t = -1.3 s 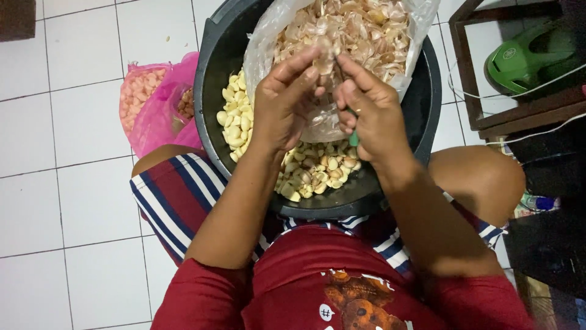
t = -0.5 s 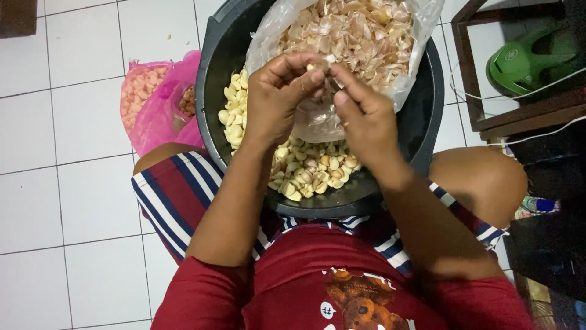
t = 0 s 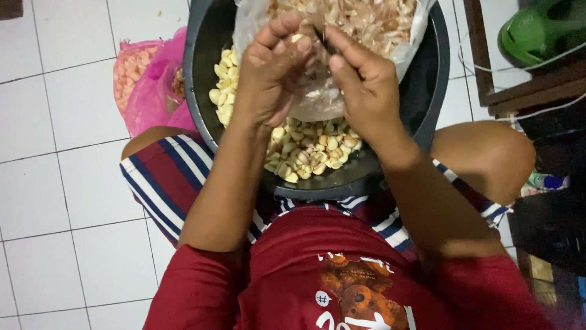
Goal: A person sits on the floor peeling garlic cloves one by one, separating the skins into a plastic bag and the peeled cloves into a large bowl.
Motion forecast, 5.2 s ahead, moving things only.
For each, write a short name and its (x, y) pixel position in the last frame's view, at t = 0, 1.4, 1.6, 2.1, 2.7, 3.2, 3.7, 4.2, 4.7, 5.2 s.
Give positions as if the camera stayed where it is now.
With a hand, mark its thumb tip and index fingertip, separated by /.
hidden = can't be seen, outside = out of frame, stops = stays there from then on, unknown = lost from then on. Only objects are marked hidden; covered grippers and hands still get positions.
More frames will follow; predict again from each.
small knife with green handle: (327, 48) (356, 45) (335, 55) (348, 39) (333, 53) (326, 39) (347, 30) (346, 61) (344, 71) (339, 73)
plump yellowish garlic clove: (300, 40) (310, 39) (306, 28) (301, 26) (314, 40) (312, 36) (311, 19) (313, 16) (308, 12) (303, 18)
left hand: (304, 48)/(297, 19) (311, 55)/(307, 27) (309, 45)/(306, 13) (312, 40)/(304, 2) (321, 54)/(313, 32) (337, 58)/(318, 24) (317, 35)/outside (321, 34)/outside (317, 29)/outside (310, 30)/outside
right hand: (334, 63)/(330, 28) (363, 49)/(354, 6) (342, 68)/(335, 18) (347, 57)/(349, 11) (337, 65)/(331, 29) (337, 59)/(334, 24) (347, 47)/(343, 0) (342, 47)/(334, 5) (340, 49)/(329, 10) (341, 49)/(325, 16)

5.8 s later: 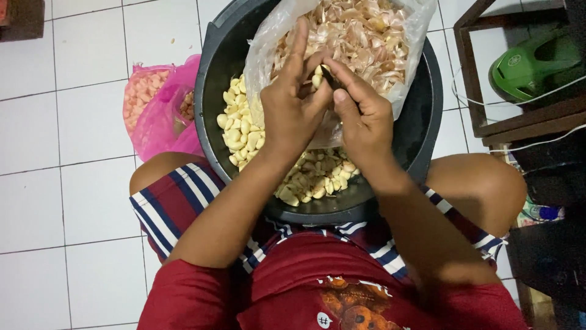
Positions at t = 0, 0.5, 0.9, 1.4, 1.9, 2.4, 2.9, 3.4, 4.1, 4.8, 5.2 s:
small knife with green handle: (334, 85) (344, 107) (346, 113) (355, 71) (372, 67) (390, 67) (372, 78) (363, 99) (345, 92) (364, 96) (337, 86)
plump yellowish garlic clove: (320, 72) (323, 64) (326, 57) (323, 72) hidden hidden hidden hidden hidden hidden hidden
round pale garlic clove: hidden hidden hidden hidden hidden hidden (332, 79) (323, 71) (326, 77) (309, 60) (323, 74)
left hand: (326, 82)/(301, 28) (335, 78)/(327, 44) (318, 67)/(321, 44) (305, 62)/(328, 50) (316, 180)/(305, 179) (311, 187)/(315, 181) (333, 92)/(332, 63) (323, 74)/(327, 52) (332, 90)/(319, 65) (315, 63)/(315, 35) (338, 82)/(331, 58)
right hand: (336, 95)/(331, 62) (343, 87)/(341, 56) (339, 86)/(342, 45) (356, 81)/(357, 51) (370, 74)/(370, 60) (367, 68)/(380, 70) (374, 79)/(381, 36) (366, 89)/(357, 59) (346, 98)/(336, 63) (364, 77)/(360, 48) (342, 90)/(335, 58)

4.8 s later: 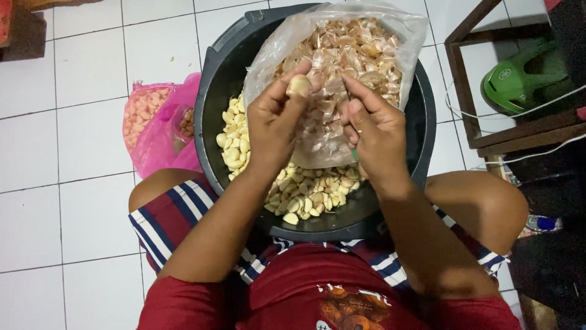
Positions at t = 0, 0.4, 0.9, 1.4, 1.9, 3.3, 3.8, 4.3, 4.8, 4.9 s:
small knife with green handle: (352, 119) (325, 112) (345, 96) (340, 128) (338, 109) (338, 119) (341, 121) (340, 113) (358, 94) (357, 95)
round pale garlic clove: (299, 86) (312, 98) (302, 79) (311, 92) hidden hidden hidden hidden hidden hidden
small pale garlic clove: hidden hidden hidden hidden (311, 99) hidden (316, 85) (325, 93) (322, 109) (331, 143)
left hand: (304, 89)/(304, 62) (326, 106)/(319, 84) (305, 88)/(304, 62) (313, 92)/(318, 88) (314, 107)/(318, 85) (320, 105)/(317, 96) (319, 91)/(314, 82) (325, 102)/(318, 90) (335, 123)/(326, 88) (340, 152)/(340, 150)
right hand: (351, 102)/(347, 74) (329, 115)/(322, 86) (341, 105)/(348, 77) (337, 109)/(330, 83) (343, 108)/(336, 83) (337, 115)/(333, 82) (339, 108)/(334, 80) (340, 109)/(334, 83) (362, 103)/(359, 71) (358, 102)/(360, 71)

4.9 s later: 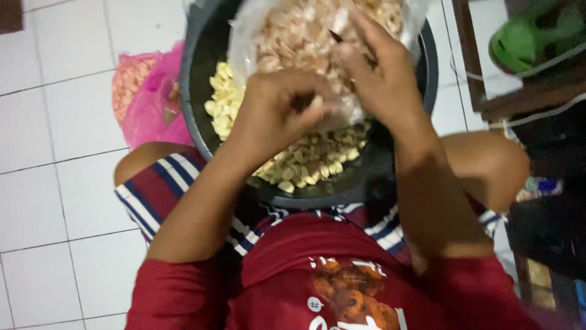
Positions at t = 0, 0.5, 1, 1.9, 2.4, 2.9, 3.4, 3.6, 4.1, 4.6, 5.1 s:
small knife with green handle: (346, 48) (375, 41) (325, 88) (327, 59) (335, 81) (312, 57) (327, 78) (328, 80) (349, 87) (348, 36) (335, 33)
small cream garlic clove: hidden hidden hidden (303, 46) (297, 38) (295, 46) (295, 43) (292, 44) (263, 52) hidden hidden
left hand: (328, 113)/(326, 110) (345, 154)/(340, 160) (353, 132)/(351, 124) (312, 58)/(295, 35) (303, 48)/(293, 24) (305, 62)/(293, 30) (300, 50)/(289, 37) (288, 42)/(287, 23) (252, 39)/(269, 62) (346, 140)/(340, 144) (347, 139)/(342, 143)
right hand: (347, 56)/(349, 18) (355, 41)/(352, 37) (328, 84)/(311, 51) (332, 59)/(314, 27) (332, 55)/(321, 31) (314, 63)/(298, 31) (321, 56)/(308, 29) (320, 53)/(306, 33) (330, 58)/(315, 31) (349, 42)/(340, 8) (337, 42)/(324, 16)

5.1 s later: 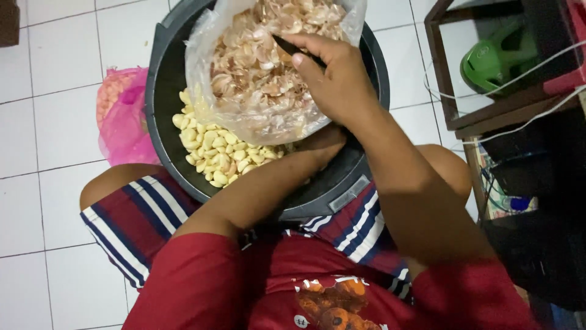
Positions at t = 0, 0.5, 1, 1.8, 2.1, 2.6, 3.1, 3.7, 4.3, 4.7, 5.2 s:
small knife with green handle: (300, 53) (305, 51) (288, 59) (268, 82) (256, 66) (267, 63) (268, 75) (285, 102) (303, 84) (289, 91) (258, 80)
tan garlic clove: hidden hidden hidden (251, 60) (256, 67) (256, 65) (245, 55) (244, 54) (245, 84) (248, 62) hidden
left hand: (330, 154)/(325, 158) (301, 157)/(297, 162) (312, 168)/(306, 172) (259, 70)/(253, 50) (266, 75)/(255, 57) (259, 72)/(250, 60) (249, 71)/(239, 43) (247, 64)/(246, 39) (252, 98)/(245, 44) (251, 71)/(243, 43) (255, 74)/(239, 75)
right hand: (302, 61)/(289, 37) (309, 65)/(298, 20) (293, 68)/(280, 38) (269, 81)/(255, 44) (260, 72)/(246, 40) (275, 67)/(260, 38) (271, 84)/(258, 36) (274, 82)/(260, 52) (292, 60)/(286, 28) (282, 72)/(267, 47) (267, 87)/(255, 64)

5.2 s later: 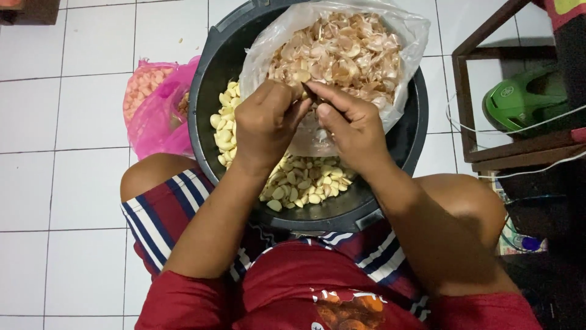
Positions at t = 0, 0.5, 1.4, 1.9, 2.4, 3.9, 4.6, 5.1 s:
small knife with green handle: (314, 99) (313, 99) (323, 93) (328, 94) (352, 71) (355, 68) (367, 65) (317, 97)
tan garlic clove: hidden hidden (305, 77) (303, 92) hidden hidden hidden hidden
tiny garlic clove: hidden hidden hidden hidden hidden hidden (338, 117) (310, 104)
left hand: (312, 93)/(298, 92) (306, 93)/(296, 93) (301, 82)/(301, 64) (303, 103)/(301, 79) (299, 175)/(313, 176) (329, 170)/(327, 170) (339, 128)/(347, 111) (310, 107)/(298, 71)
right hand: (322, 107)/(312, 83) (322, 105)/(311, 82) (326, 102)/(321, 66) (331, 102)/(322, 74) (358, 80)/(351, 52) (359, 80)/(359, 67) (370, 78)/(363, 53) (328, 109)/(311, 82)

